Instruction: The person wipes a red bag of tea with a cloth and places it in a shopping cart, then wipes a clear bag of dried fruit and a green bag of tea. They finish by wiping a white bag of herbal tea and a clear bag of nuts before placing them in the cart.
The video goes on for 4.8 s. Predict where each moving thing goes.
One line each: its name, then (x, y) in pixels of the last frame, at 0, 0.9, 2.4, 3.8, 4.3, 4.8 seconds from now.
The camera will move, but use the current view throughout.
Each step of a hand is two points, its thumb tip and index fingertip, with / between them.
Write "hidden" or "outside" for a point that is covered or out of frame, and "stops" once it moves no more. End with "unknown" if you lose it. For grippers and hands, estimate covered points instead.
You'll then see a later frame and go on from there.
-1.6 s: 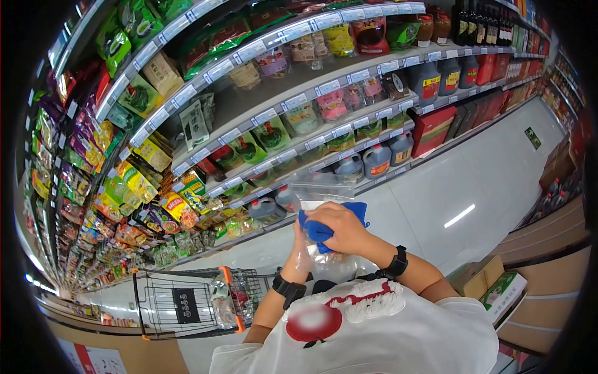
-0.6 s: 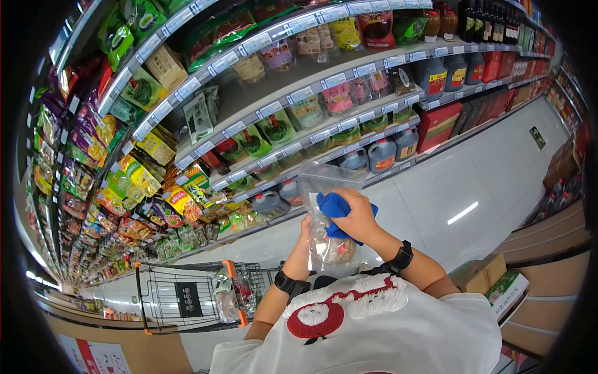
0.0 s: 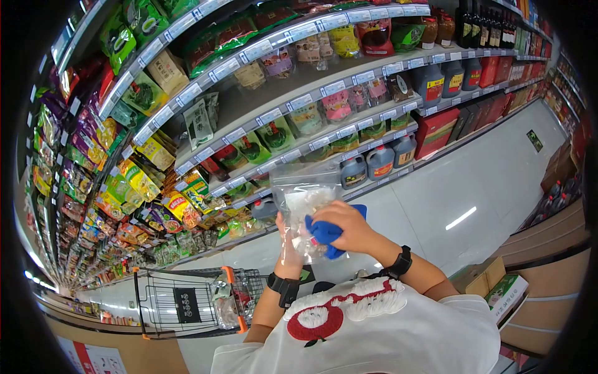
clear zip bag of dried goods: (306, 210) (300, 204) (300, 206) (322, 227) (325, 234) (325, 236)
blue cloth: (328, 232) (325, 245) (331, 245) (354, 205) stops
left hand: (276, 213)/(304, 203) (270, 217)/(296, 205) (273, 215)/(303, 203) (298, 227)/(318, 228) (301, 240)/(323, 217) (291, 222)/(305, 215)
right hand: (326, 237)/(317, 223) (321, 250)/(313, 241) (328, 254)/(319, 238) (350, 200)/(352, 184) (350, 198)/(352, 189) (350, 205)/(351, 196)

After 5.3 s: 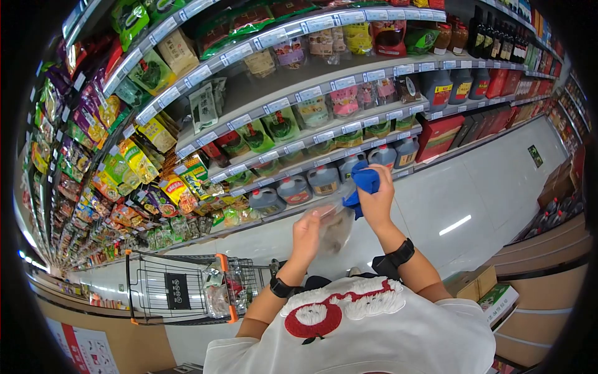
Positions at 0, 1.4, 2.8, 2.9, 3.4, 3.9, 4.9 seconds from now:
clear zip bag of dried goods: (333, 223) (330, 224) (316, 227) (318, 228) (323, 230) (323, 228) (298, 247)
blue cloth: (363, 185) (355, 187) (333, 212) (339, 204) (348, 198) (328, 220) (334, 229)
left hand: (314, 211)/(329, 208) (310, 209)/(329, 206) (300, 211)/(315, 211) (302, 214)/(317, 209) (308, 217)/(323, 212) (305, 216)/(317, 211) (272, 231)/(291, 231)
right hand: (360, 182)/(364, 172) (353, 184)/(362, 167) (325, 211)/(331, 199) (333, 202)/(339, 191) (344, 190)/(352, 181) (320, 224)/(323, 207) (336, 205)/(325, 206)

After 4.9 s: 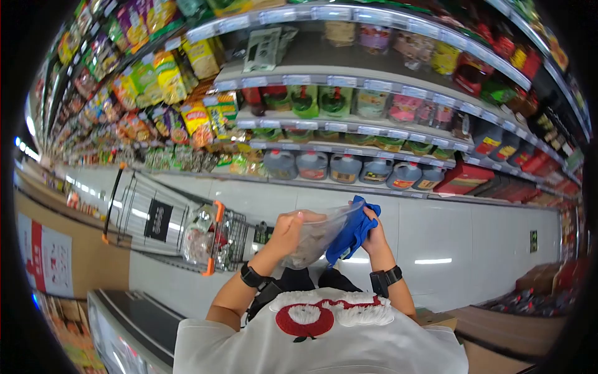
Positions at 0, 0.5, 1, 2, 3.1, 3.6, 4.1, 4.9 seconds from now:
clear zip bag of dried goods: (316, 236) (253, 228) (244, 204) (287, 162) (304, 119) (325, 83) (330, 70) (323, 63)
blue cloth: (353, 229) (290, 233) (268, 206) (310, 155) (338, 116) (354, 95) (364, 76) (354, 74)
shopping cart with orange corners: (175, 223) (175, 223) (158, 221) (179, 206) (189, 180) (186, 153) stops
left hand: (303, 212)/(321, 219) (219, 209)/(239, 211) (206, 195)/(202, 195) (240, 186)/(228, 187) (255, 163)/(251, 170) (303, 110)/(309, 92) (329, 98)/(327, 91) (322, 91)/(323, 88)
right hand: (366, 207)/(354, 202) (289, 221)/(285, 213) (260, 206)/(264, 202) (302, 157)/(307, 152) (328, 117)/(333, 112) (355, 81)/(357, 77) (359, 78)/(372, 67) (355, 76)/(358, 62)

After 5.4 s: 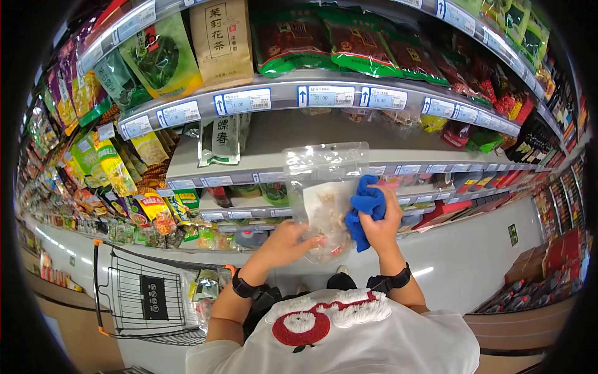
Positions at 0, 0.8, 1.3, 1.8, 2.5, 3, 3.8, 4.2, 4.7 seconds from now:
clear zip bag of dried goods: (326, 201) (318, 209) (330, 262) (337, 250) (336, 252) (337, 263) (342, 254) (341, 256) (318, 262)
blue cloth: (364, 208) (337, 233) (329, 256) (324, 289) (320, 291) (368, 249) (378, 254) (376, 259) (332, 255)
left hand: (319, 242)/(315, 232) (311, 247)/(316, 245) (320, 268)/(323, 274) (326, 268)/(333, 274) (327, 273)/(332, 278) (327, 268)/(329, 279) (326, 268)/(322, 274) (322, 263)/(325, 259) (309, 246)/(326, 241)
right hand: (363, 207)/(370, 190) (339, 267)/(318, 269) (348, 276)/(322, 265) (340, 297)/(318, 291) (335, 300)/(313, 291) (367, 258)/(368, 243) (372, 241)/(368, 234) (369, 243)/(355, 241) (330, 265)/(329, 242)

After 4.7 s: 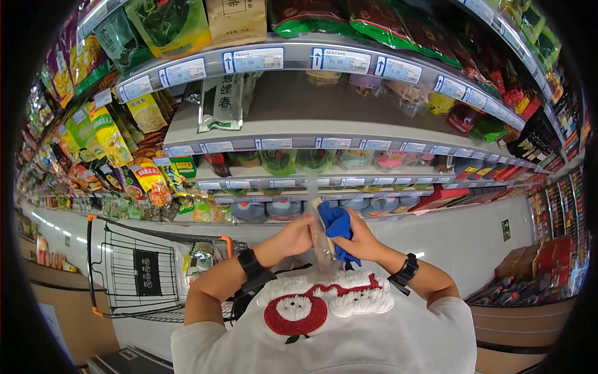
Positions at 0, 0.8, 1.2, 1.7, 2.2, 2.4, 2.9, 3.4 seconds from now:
clear zip bag of dried goods: (320, 234) (333, 248) (337, 230) (341, 236) (342, 227) (344, 228) (341, 228) (343, 236)
blue cloth: (336, 227) (324, 222) (353, 199) (343, 214) (361, 204) (357, 203) (359, 201) (339, 201)
left hand: (312, 217)/(329, 213) (311, 222)/(334, 216) (311, 229)/(339, 223) (321, 228)/(345, 225) stops
right hand: (334, 237)/(334, 213) (325, 229)/(320, 210) (354, 206)/(349, 190) (342, 221)/(338, 204) (358, 214)/(358, 197) (356, 211)/(356, 193) (358, 208)/(356, 190) (337, 210)/(335, 190)

